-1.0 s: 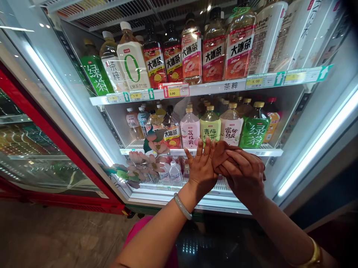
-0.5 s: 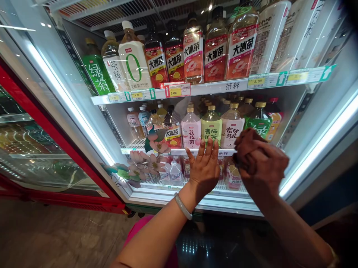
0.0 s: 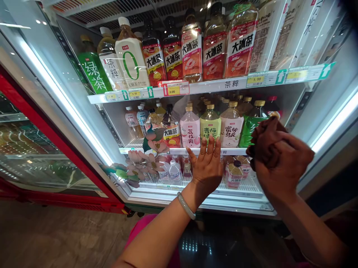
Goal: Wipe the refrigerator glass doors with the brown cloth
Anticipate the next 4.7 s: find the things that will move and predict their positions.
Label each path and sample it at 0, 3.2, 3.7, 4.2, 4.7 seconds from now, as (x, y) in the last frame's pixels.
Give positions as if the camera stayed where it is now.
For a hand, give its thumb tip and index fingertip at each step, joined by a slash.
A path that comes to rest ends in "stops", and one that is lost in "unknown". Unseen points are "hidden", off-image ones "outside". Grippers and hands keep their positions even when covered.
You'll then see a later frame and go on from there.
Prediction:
brown cloth: (267, 141) (285, 154) (301, 152) (318, 151) (290, 153)
left hand: (218, 158)/(218, 140) (255, 164)/(264, 144) (252, 168)/(262, 148) (259, 171)/(267, 150) (251, 173)/(259, 153)
right hand: (254, 150)/(259, 150) (273, 164)/(284, 155) unknown

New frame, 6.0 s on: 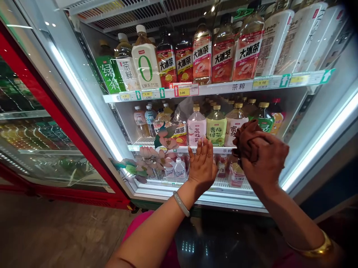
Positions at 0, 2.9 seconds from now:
brown cloth: (248, 141) (273, 105)
left hand: (211, 161)/(210, 142) (205, 134)/(203, 113)
right hand: (241, 151)/(246, 141) (251, 128)/(269, 108)

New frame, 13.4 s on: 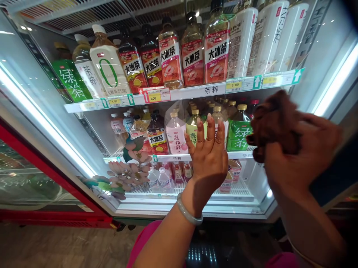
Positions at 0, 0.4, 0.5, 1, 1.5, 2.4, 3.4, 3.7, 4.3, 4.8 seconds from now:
brown cloth: (274, 125) (265, 130) (247, 134) (275, 132) (302, 129) (227, 149) (215, 130) (178, 149) (164, 149) (162, 150)
left hand: (220, 148)/(222, 121) (222, 148)/(223, 121) (224, 149)/(226, 123) (227, 153)/(230, 126) (227, 153)/(231, 127) (209, 157)/(210, 133) (171, 154)/(166, 133) (167, 154)/(161, 133) (155, 154)/(146, 133) (150, 153)/(137, 134)
right hand: (261, 147)/(265, 132) (258, 150)/(265, 133) (250, 151)/(250, 138) unknown

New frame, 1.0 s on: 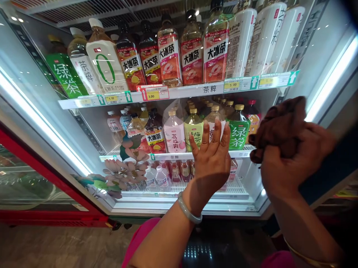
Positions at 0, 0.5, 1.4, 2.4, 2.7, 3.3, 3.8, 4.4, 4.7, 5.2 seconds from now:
brown cloth: (270, 131) (296, 129) (224, 148) (213, 129) (176, 148) (162, 147) (160, 148) (166, 145) (163, 146) (148, 156)
left hand: (224, 151)/(228, 125) (224, 152)/(229, 126) (206, 155)/(208, 131) (169, 152)/(164, 131) (164, 152)/(159, 131) (152, 152)/(144, 131) (148, 151)/(135, 131) (144, 153)/(132, 135) (143, 153)/(132, 134) (142, 155)/(128, 136)

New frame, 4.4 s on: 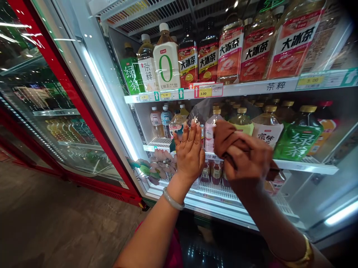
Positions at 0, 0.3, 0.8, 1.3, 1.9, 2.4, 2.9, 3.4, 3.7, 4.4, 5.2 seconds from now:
brown cloth: (229, 141) (226, 142) (206, 149) (202, 146) (207, 146) (219, 136) (190, 138) (167, 151) (160, 139) (140, 144) (106, 143)
left hand: (200, 146)/(199, 127) (199, 146)/(199, 127) (197, 148)/(192, 128) (189, 149)/(185, 129) (183, 151)/(182, 132) (174, 159)/(175, 139) (163, 165)/(164, 145) (165, 168)/(163, 146) (163, 169)/(162, 148) (144, 158)/(144, 139) (106, 147)/(102, 129)
right hand: (228, 154)/(225, 149) (227, 153)/(223, 148) (209, 159)/(203, 154) (206, 159)/(201, 153) (208, 156)/(202, 151) (218, 148)/(214, 139) (191, 152)/(186, 143) (172, 159)/(166, 154) (163, 148)/(157, 143) (144, 151)/(140, 148) (105, 147)/(103, 147)

